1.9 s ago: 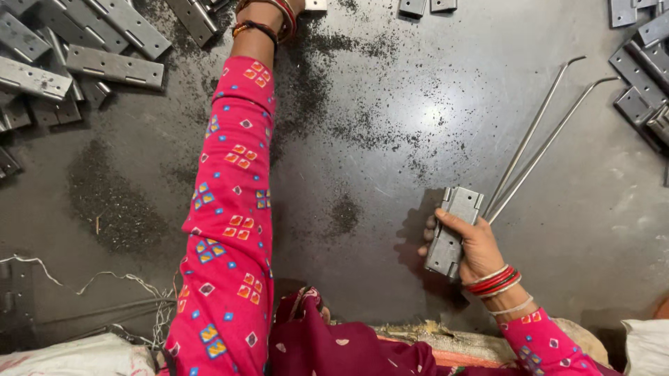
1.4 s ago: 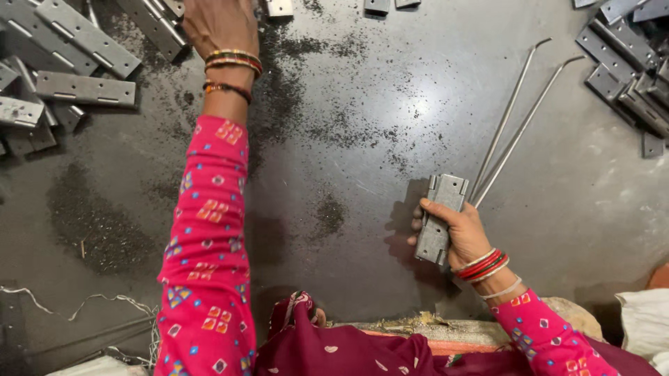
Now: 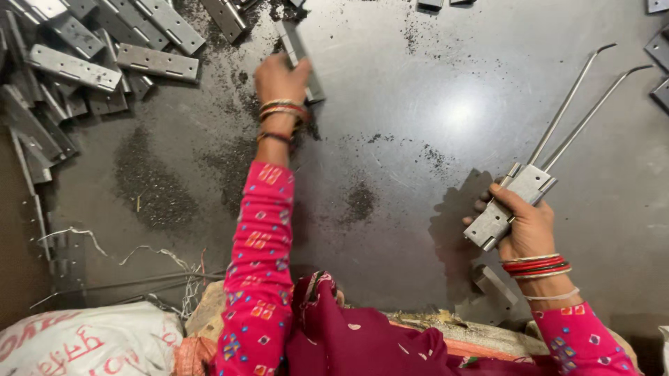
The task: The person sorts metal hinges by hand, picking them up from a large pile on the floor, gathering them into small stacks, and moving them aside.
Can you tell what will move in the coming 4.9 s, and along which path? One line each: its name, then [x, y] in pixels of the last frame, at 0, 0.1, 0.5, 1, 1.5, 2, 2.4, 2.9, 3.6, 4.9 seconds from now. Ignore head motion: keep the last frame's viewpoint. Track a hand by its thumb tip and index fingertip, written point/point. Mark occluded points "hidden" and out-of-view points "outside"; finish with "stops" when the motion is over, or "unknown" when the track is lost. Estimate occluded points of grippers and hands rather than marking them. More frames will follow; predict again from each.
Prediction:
stack of steel hinges: [509, 207] [508, 204] [526, 200] [556, 194] [542, 202] [519, 198] [518, 192] [485, 205] [473, 211] [439, 233]
shiny steel hinge: [300, 61] [241, 101] [424, 158] [228, 148] [421, 233] [293, 202] [190, 178] [240, 160] [233, 158] [439, 233]
dull grey steel hinge: [158, 63] [158, 63] [158, 63] [158, 63] [158, 63] [158, 63] [158, 63] [158, 63] [158, 63] [171, 71]
left hand: [305, 64]/[295, 64] [253, 96]/[243, 101] [419, 180]/[409, 170] [244, 145]/[235, 146] [407, 248]/[398, 233] [314, 239]/[302, 234] [211, 183]/[198, 187] [244, 169]/[229, 172] [246, 169]/[232, 145] [165, 59]/[168, 53]
right hand: [497, 188]/[500, 185] [495, 186]/[496, 185] [514, 178]/[517, 177] [543, 171]/[543, 171] [528, 181]/[530, 179] [503, 177]/[507, 176] [503, 175]/[505, 171] [470, 188]/[476, 186] [459, 194]/[465, 193] [431, 222]/[427, 218]

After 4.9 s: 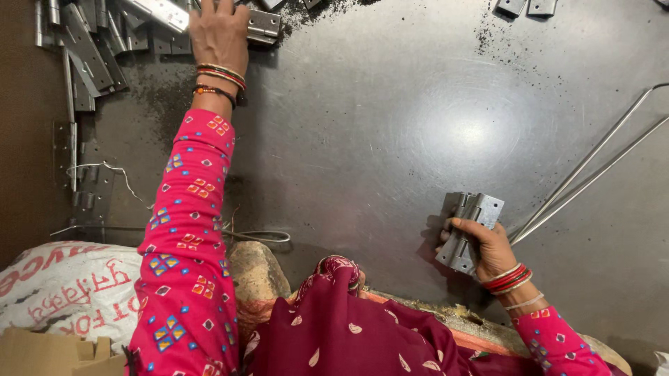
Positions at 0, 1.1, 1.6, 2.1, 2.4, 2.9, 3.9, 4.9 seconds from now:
stack of steel hinges: [465, 234] [461, 229] [459, 236] [458, 233] [459, 231] [461, 203] [460, 232] [460, 239]
dull grey steel hinge: [243, 25] hidden hidden outside [347, 25] [487, 223] [464, 240] hidden
dark steel hinge: outside outside outside outside outside outside outside [455, 232]
left hand: [233, 13]/[238, 8] [413, 25]/[410, 9] unknown
right hand: [460, 222]/[455, 218] [454, 229]/[449, 223] [452, 239]/[447, 230] [450, 236]/[447, 226] [451, 231]/[444, 222] [484, 220]/[465, 212] [486, 235]/[462, 218] [481, 233]/[456, 220]

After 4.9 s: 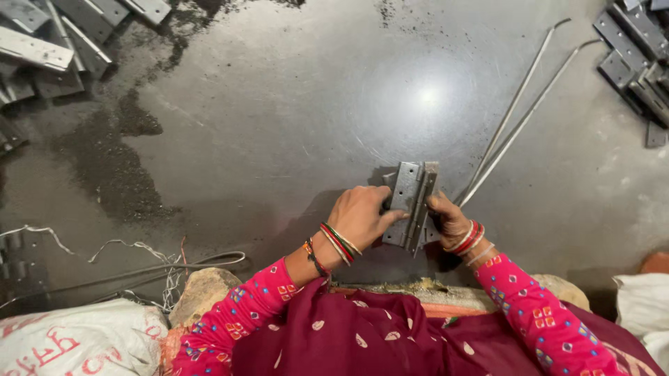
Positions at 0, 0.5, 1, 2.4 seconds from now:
stack of steel hinges: [416, 209] [419, 204] [420, 203] [367, 197]
dark steel hinge: [408, 204] [383, 199] [371, 198] [347, 196]
long grey steel hinge: [148, 7] [127, 9] [105, 10] hidden
right hand: [433, 199]/[409, 191] [424, 200]/[415, 190] [416, 198]/[409, 191] [358, 205]/[370, 181]

